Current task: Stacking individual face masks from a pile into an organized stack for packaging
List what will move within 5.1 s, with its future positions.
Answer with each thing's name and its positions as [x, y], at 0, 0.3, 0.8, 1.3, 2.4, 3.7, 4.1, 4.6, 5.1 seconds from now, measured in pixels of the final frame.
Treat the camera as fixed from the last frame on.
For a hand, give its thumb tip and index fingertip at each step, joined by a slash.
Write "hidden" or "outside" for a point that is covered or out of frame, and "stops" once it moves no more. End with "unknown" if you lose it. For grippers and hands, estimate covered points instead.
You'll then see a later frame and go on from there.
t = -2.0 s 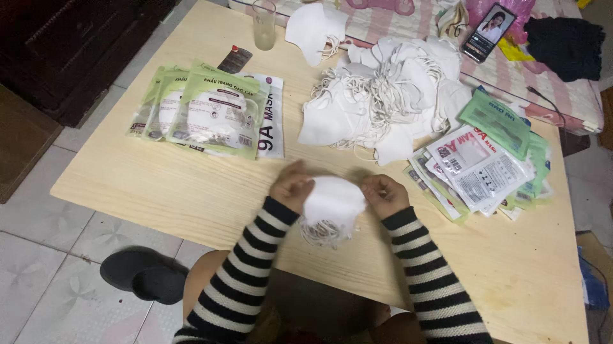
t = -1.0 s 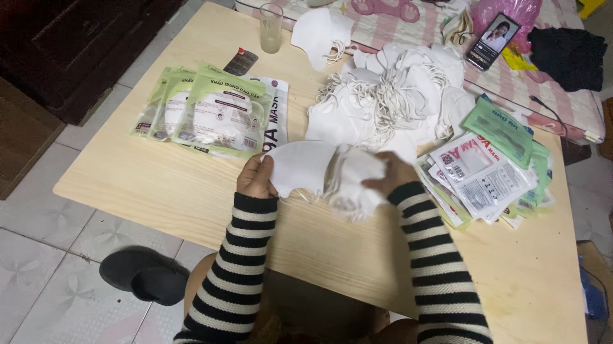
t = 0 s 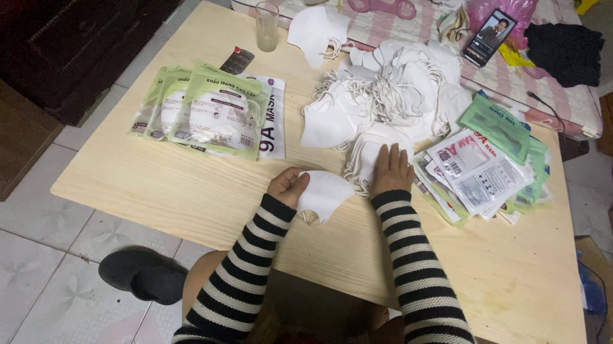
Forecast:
white face mask bundle: [324, 194] [323, 194] [324, 197] [319, 199] [332, 208] [331, 210] [331, 211] [326, 206] [331, 213]
white face mask: hidden [382, 151] [377, 164] [348, 213] hidden hidden hidden hidden hidden
white face mask: hidden hidden hidden hidden [380, 153] [342, 209] [337, 208] [344, 203] [336, 210]
left hand: [307, 174]/[311, 173] [307, 174]/[312, 175] [310, 176]/[314, 177] [318, 177]/[324, 177] [325, 186]/[333, 181] [316, 179]/[322, 176] [320, 181]/[328, 180] [318, 183]/[324, 178] [321, 178]/[329, 179]
right hand: [377, 172]/[385, 147] [373, 176]/[381, 150] [381, 180]/[383, 163] [351, 197]/[356, 203] [370, 168]/[388, 148] [351, 192]/[356, 185] [347, 192]/[350, 186] [359, 187]/[361, 183] [345, 192]/[348, 189]

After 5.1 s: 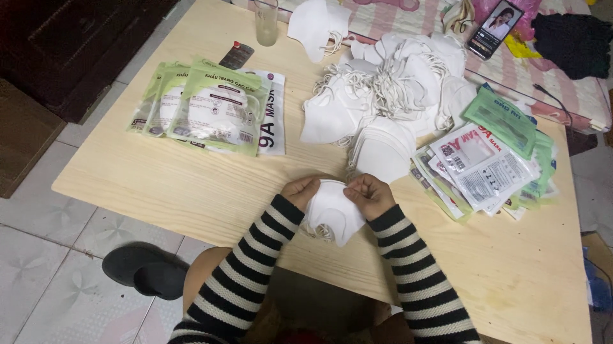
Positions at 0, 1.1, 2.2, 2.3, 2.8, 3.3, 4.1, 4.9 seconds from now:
white face mask bundle: [331, 211] [341, 210] [335, 205] [335, 205] [338, 204] [332, 197] [336, 203] [336, 205]
white face mask: hidden [383, 156] [338, 203] [338, 203] hidden hidden hidden hidden
white face mask: hidden hidden hidden hidden [379, 155] [390, 167] [341, 198] hidden
left hand: [321, 176]/[329, 176] [333, 186]/[337, 178] [332, 180]/[336, 173] [330, 181]/[332, 171] [330, 177]/[332, 169] [319, 173]/[321, 165] [325, 176]/[328, 171] [328, 182]/[330, 175]
right hand: [346, 190]/[349, 186] [371, 174]/[392, 158] [341, 187]/[343, 187] [338, 187]/[342, 186] [375, 171]/[397, 146] [411, 161]/[418, 156] [347, 185]/[352, 185] [381, 171]/[402, 152]

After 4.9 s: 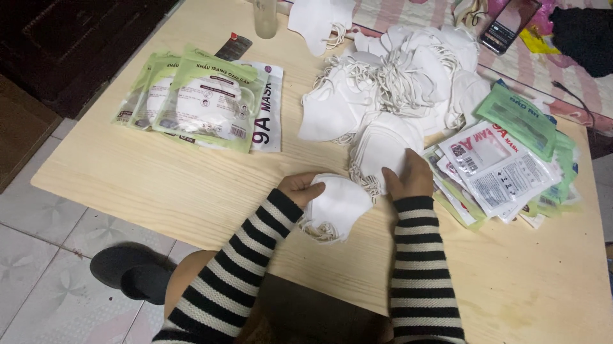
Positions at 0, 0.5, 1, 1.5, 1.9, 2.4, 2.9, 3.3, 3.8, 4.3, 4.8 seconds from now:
white face mask: [386, 153] [387, 159] [345, 194] hidden hidden hidden hidden hidden hidden hidden hidden
white face mask: hidden hidden hidden hidden [384, 151] [375, 168] [388, 165] [344, 199] [337, 202] hidden hidden
left hand: [327, 180]/[329, 174] [323, 179]/[323, 172] [318, 171]/[321, 167] [321, 175]/[322, 170] [323, 177]/[324, 170] [322, 178]/[323, 169] [321, 177]/[322, 169] [316, 172]/[321, 170] [322, 179]/[322, 172] [319, 179]/[321, 164] [323, 186]/[335, 185]
right hand: [386, 169]/[409, 150] [414, 157]/[420, 156] [363, 177]/[369, 173] [366, 169]/[370, 169] [379, 172]/[405, 148] [380, 167]/[393, 166] [421, 156]/[425, 153] [357, 177]/[362, 179] [339, 182]/[350, 175] [350, 172]/[353, 165] [386, 170]/[411, 149]

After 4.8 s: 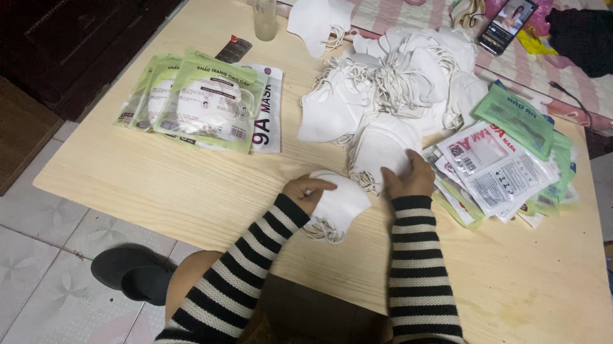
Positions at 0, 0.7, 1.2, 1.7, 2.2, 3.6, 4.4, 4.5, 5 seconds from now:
white face mask: [384, 154] [343, 190] hidden hidden hidden hidden hidden hidden hidden
white face mask: hidden hidden [383, 149] [383, 153] [379, 156] [341, 190] hidden hidden hidden
white face mask: hidden hidden hidden hidden hidden hidden [384, 151] [381, 155] [397, 161]
left hand: [322, 187]/[334, 186] [324, 172]/[322, 174] [320, 177]/[320, 177] [317, 180]/[317, 180] [318, 179]/[318, 178] [322, 174]/[322, 174] [321, 175]/[322, 174] [320, 176]/[320, 175] [315, 173]/[317, 175]
right hand: [385, 171]/[410, 151] [360, 180]/[363, 178] [384, 162]/[402, 151] [382, 170]/[411, 149] [405, 159]/[406, 153] [366, 177]/[367, 173] [383, 171]/[411, 150] [393, 167]/[407, 157] [432, 158]/[440, 156]

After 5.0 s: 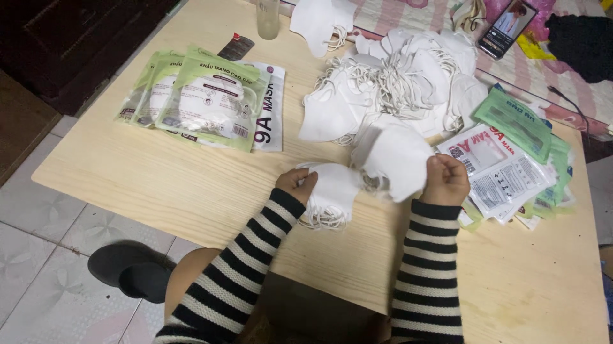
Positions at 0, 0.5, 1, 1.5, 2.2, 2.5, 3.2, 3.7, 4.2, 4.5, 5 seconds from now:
white face mask: [397, 161] [346, 189] [350, 189] [391, 182] [339, 191] hidden hidden hidden hidden hidden hidden
white face mask: hidden hidden hidden hidden hidden [386, 149] [398, 157] [346, 187] hidden hidden hidden
right hand: [432, 159]/[441, 157] [374, 168]/[378, 169] [375, 172]/[379, 166] [407, 151]/[410, 147] [361, 170]/[364, 168] [387, 162]/[407, 150] [423, 160]/[429, 160] [369, 173]/[371, 171] [390, 164]/[403, 155] [388, 172]/[412, 153] [392, 165]/[410, 157]

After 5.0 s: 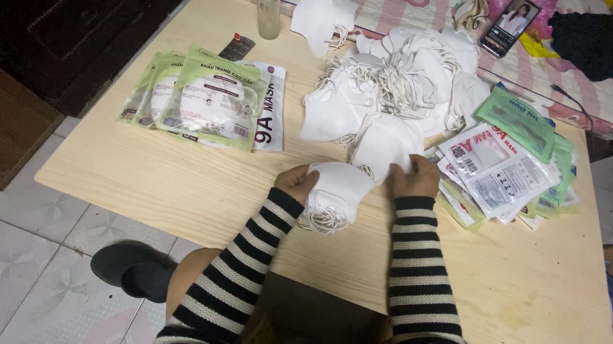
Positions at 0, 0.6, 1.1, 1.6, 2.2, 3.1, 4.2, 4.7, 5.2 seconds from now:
white face mask: [386, 148] [401, 155] [345, 186] [340, 188] hidden hidden hidden hidden hidden
white face mask: hidden hidden hidden hidden [387, 146] [368, 180] hidden hidden hidden
right hand: [394, 165]/[412, 156] [440, 158]/[443, 159] [374, 173]/[375, 170] [369, 174]/[371, 173] [386, 171]/[411, 153] [389, 173]/[393, 171] [386, 171]/[408, 154] [384, 167]/[404, 152] [381, 167]/[408, 149]

